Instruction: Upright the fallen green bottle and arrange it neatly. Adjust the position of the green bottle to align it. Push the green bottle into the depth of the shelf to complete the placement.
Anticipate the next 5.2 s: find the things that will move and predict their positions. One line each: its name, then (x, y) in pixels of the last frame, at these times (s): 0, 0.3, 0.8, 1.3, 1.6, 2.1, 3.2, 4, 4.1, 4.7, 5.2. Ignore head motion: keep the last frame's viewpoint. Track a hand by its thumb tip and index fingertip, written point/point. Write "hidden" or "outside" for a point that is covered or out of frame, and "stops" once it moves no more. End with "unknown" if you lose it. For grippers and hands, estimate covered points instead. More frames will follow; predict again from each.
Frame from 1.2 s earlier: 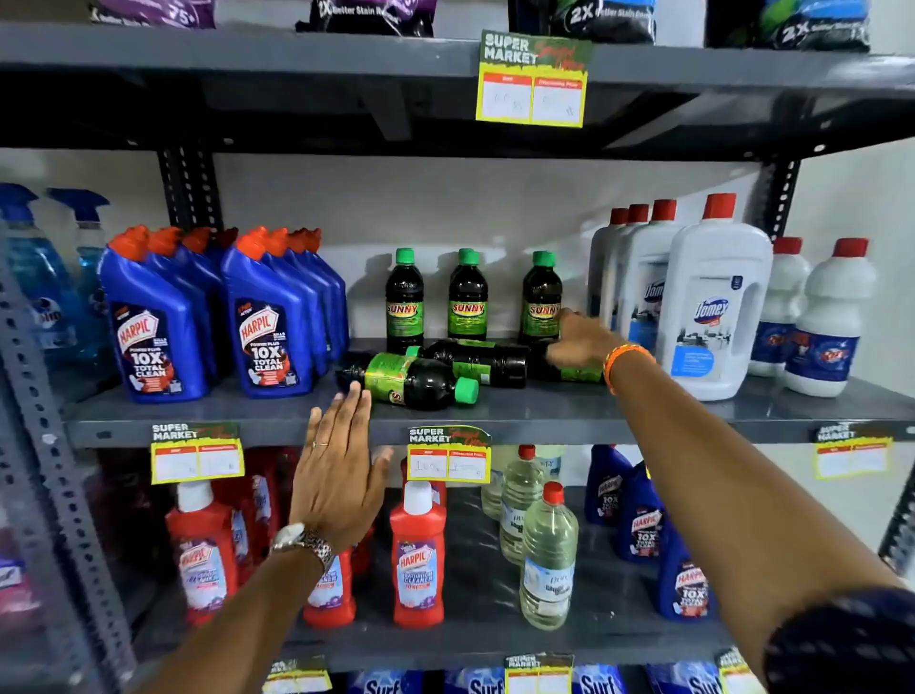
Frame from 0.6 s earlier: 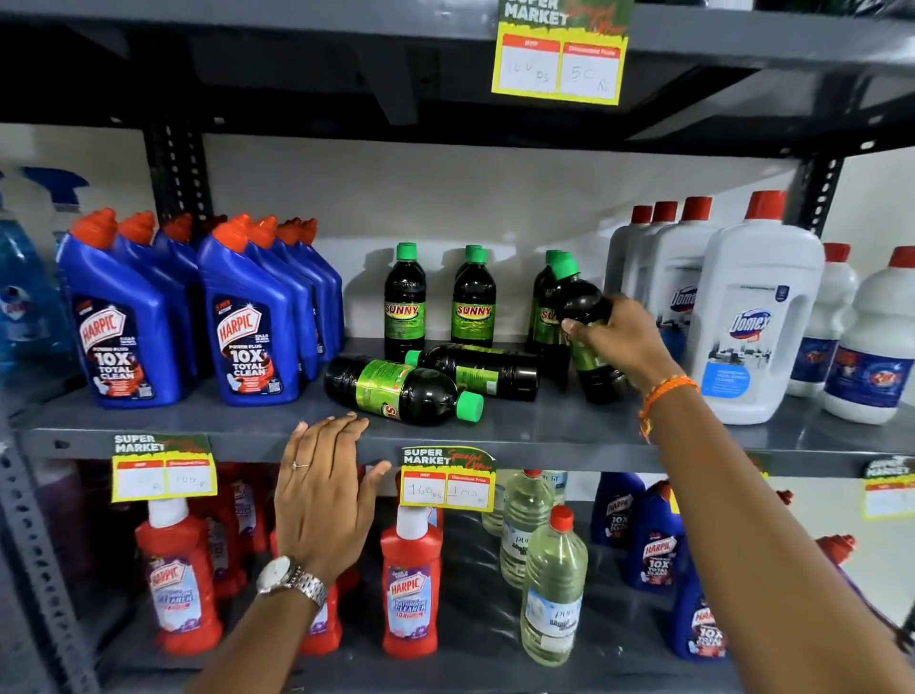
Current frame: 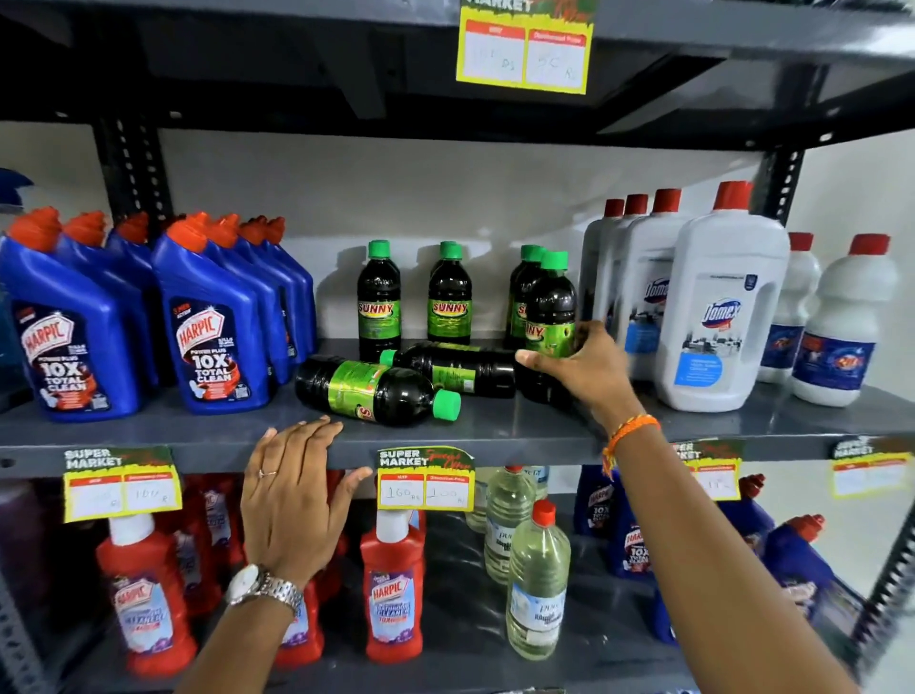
dark Sunny bottle with green cap: (455, 369) (455, 369) (455, 369) (449, 369) (435, 363) (446, 316) (457, 331) (408, 337) stops
dark Sunny bottle with green cap: (375, 392) (375, 392) (375, 392) (375, 392) (375, 392) (375, 392) (375, 392) (378, 393) (378, 394) (372, 336) (366, 340)
left hand: (359, 462)/(329, 428) (360, 467)/(332, 433) (363, 472)/(333, 435) (365, 460)/(337, 429) (365, 470)/(337, 438) (362, 458)/(334, 426) (363, 467)/(335, 435) (347, 469)/(331, 429) (330, 466)/(307, 426) (320, 467)/(303, 436) (320, 472)/(303, 437)
right hand: (518, 351)/(562, 333) (535, 371)/(549, 348) (543, 380)/(549, 356) (425, 363)/(450, 330) (427, 371)/(448, 352) (428, 329)/(451, 314) (444, 302)/(469, 289) (422, 396)/(455, 396) (424, 407)/(445, 393) (374, 267)/(370, 259) (360, 290)/(360, 260)

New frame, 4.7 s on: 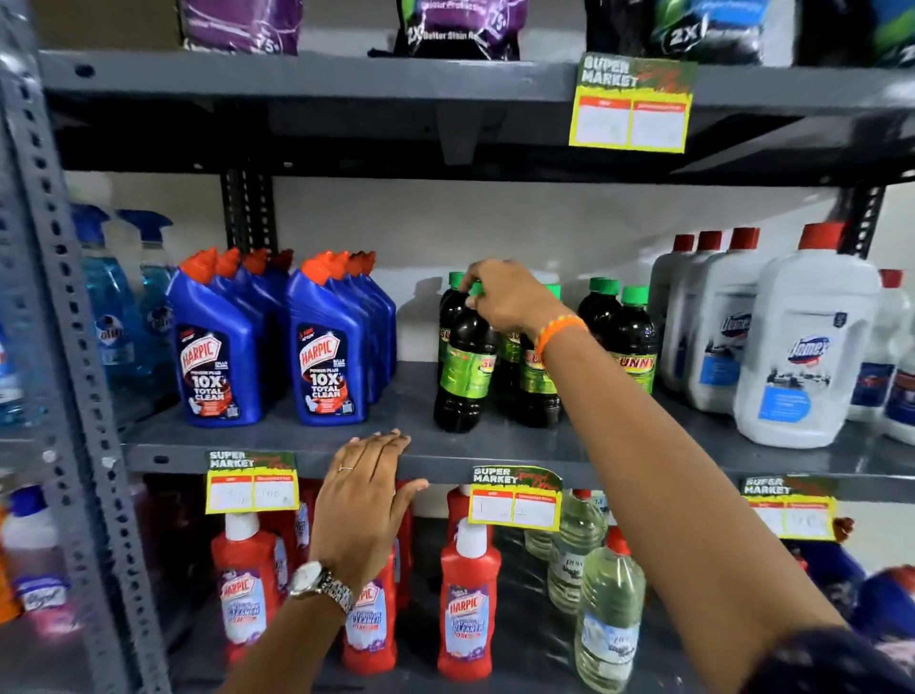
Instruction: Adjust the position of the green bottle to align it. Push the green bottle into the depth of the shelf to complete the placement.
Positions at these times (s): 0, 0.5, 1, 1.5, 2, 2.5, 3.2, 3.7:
dark Sunny bottle with green cap: (632, 351) (632, 351) (632, 351) (632, 351) (632, 351) (632, 351) (638, 364) (659, 373)
left hand: (422, 478)/(401, 449) (421, 482)/(400, 450) (429, 471)/(403, 444) (466, 421)/(444, 391) (458, 423)/(439, 391) (461, 427)/(437, 393) (435, 469)/(422, 448) (437, 467)/(424, 446)
right hand: (472, 299)/(466, 291) (457, 319)/(454, 291) (467, 322)/(514, 300) (517, 415)/(557, 390) (525, 425)/(553, 393) (526, 430)/(550, 396) (594, 406)/(631, 382) (611, 416)/(651, 394)

